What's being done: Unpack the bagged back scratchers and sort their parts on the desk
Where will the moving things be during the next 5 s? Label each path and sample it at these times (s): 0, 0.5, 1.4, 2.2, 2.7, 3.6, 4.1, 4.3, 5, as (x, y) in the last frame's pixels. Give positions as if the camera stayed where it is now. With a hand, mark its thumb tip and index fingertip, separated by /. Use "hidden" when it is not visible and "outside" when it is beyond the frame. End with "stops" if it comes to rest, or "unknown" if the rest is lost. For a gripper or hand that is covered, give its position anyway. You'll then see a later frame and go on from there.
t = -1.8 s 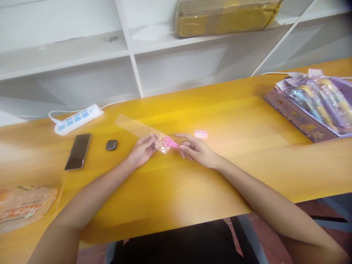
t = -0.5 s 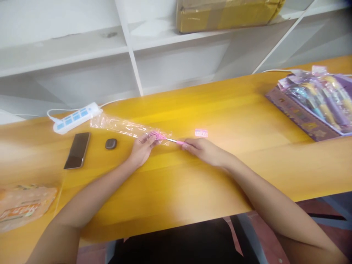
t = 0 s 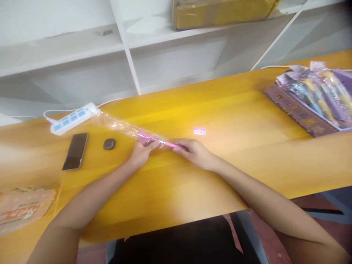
pink back scratcher: (162, 144) (156, 139) (149, 137) (152, 136) (156, 138) (155, 140) (156, 140) (156, 140) (169, 154)
clear plastic sleeve: (131, 130) (129, 129) (145, 133) (148, 132) (150, 131) (148, 132) (150, 132) (149, 132) (166, 145)
left hand: (159, 141)/(159, 142) (156, 139)/(156, 139) (165, 147)/(165, 150) (166, 150)/(166, 144) (171, 160)/(171, 156) (173, 162)/(171, 156) (172, 160)/(172, 156) (172, 160)/(171, 157) (174, 174)/(175, 173)
right hand: (173, 148)/(173, 151) (178, 148)/(179, 152) (184, 138)/(178, 135) (175, 158)/(171, 159) (172, 158)/(170, 154) (169, 159)/(174, 158) (170, 157)/(174, 161) (170, 156)/(175, 161) (173, 152)/(173, 152)

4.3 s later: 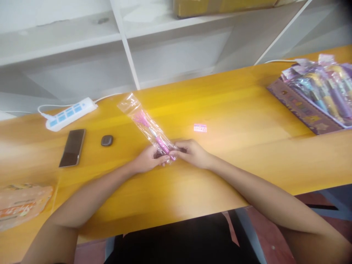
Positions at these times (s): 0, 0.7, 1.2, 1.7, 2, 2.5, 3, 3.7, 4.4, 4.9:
pink back scratcher: (155, 136) (168, 152) (169, 169) (175, 180) (176, 184) (175, 185) (176, 190) stops
clear plastic sleeve: (147, 128) (165, 142) (169, 168) (175, 182) (178, 188) (177, 189) (177, 193) stops
pink label card: (200, 128) (200, 128) (200, 128) (197, 131) (193, 135) (178, 145) (169, 139) (169, 135) (169, 138) (168, 143)
left hand: (172, 157)/(171, 154) (173, 172)/(174, 171) (151, 133)/(149, 127) (160, 143)/(159, 134) (161, 147)/(166, 143) (163, 145)/(165, 141) (159, 140)/(159, 142) (155, 137)/(164, 138) (152, 138)/(165, 137) (153, 137)/(167, 137)
right hand: (169, 153)/(174, 158) (172, 150)/(172, 149) (174, 157)/(177, 159) (197, 134)/(200, 130) (189, 136)/(190, 131) (179, 141)/(183, 139) (174, 141)/(176, 140) (176, 138)/(175, 134) (178, 138)/(177, 137) (177, 142)/(171, 140)

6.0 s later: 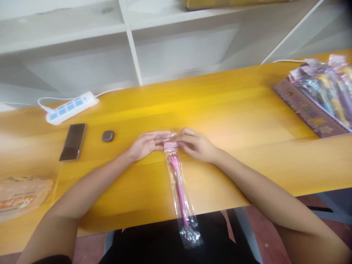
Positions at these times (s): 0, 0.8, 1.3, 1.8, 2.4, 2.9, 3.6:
pink back scratcher: (180, 190) (180, 192) (180, 191) (180, 180) (173, 187) stops
clear plastic sleeve: (180, 191) (181, 194) (180, 193) (180, 183) (173, 188) stops
pink label card: (171, 146) (171, 148) (171, 147) (172, 139) (168, 139) stops
left hand: (157, 135)/(170, 134) (158, 136)/(170, 134) (160, 136)/(170, 132) (166, 141)/(170, 135) (168, 145)/(170, 140) stops
right hand: (181, 143)/(171, 142) (179, 146)/(170, 144) (182, 142)/(172, 142) (185, 139)/(174, 132) (184, 146)/(172, 145) (181, 150)/(170, 152) (184, 149)/(175, 151)

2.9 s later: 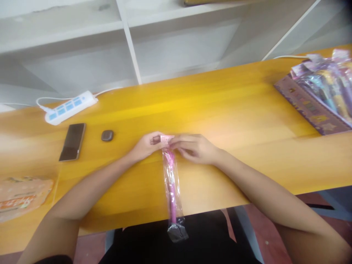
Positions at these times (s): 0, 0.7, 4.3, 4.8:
bunch of bagged back scratchers: (326, 85) (326, 85) (333, 77) hidden
left hand: (168, 144)/(168, 139) (168, 145)/(167, 141) (152, 131)/(157, 134) (154, 130)/(158, 133)
right hand: (181, 149)/(169, 151) (183, 148)/(175, 151) (326, 101)/outside unknown

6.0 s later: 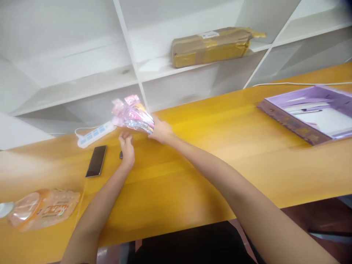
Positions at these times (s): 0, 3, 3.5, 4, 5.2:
bunch of bagged back scratchers: (134, 117) (127, 139) stops
yellow back scratcher: hidden (133, 138) (133, 138) (133, 138) (169, 187)
clear plastic sleeve: hidden (133, 138) (133, 138) hidden (166, 188)
pink label card: hidden (128, 119) (128, 119) (128, 119) (174, 151)
left hand: (130, 137)/(125, 132) (163, 219)/(193, 207) (172, 241)/(191, 216) (155, 133)/(160, 141) (175, 163)/(174, 158)
right hand: (150, 136)/(151, 117) (169, 148)/(166, 147) (169, 148)/(166, 147) (169, 148)/(165, 146) (171, 154)/(173, 145)

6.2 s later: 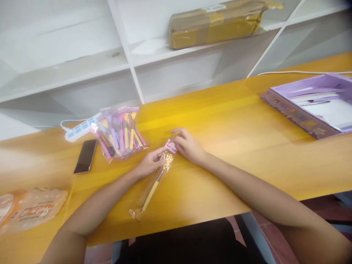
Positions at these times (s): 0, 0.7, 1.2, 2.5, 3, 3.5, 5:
yellow back scratcher: (157, 182) (156, 181) (160, 175) (171, 149) (165, 145) (164, 147) (166, 172)
clear plastic sleeve: (155, 181) (155, 180) (157, 173) (253, 95) (252, 102) (250, 115) (250, 115)
pink label card: (171, 147) (178, 138) (176, 161) stops
left hand: (169, 161)/(172, 147) (168, 162)/(172, 151) (164, 154)/(163, 150) (167, 158)/(171, 167) (164, 155)/(168, 162) (169, 159)/(161, 167) (162, 157)/(153, 166)
right hand: (175, 142)/(171, 142) (177, 134)/(179, 137) (168, 150)/(167, 151) (255, 86)/(251, 85) (209, 109)/(209, 108) (154, 149)/(170, 158) (150, 178)/(168, 176)

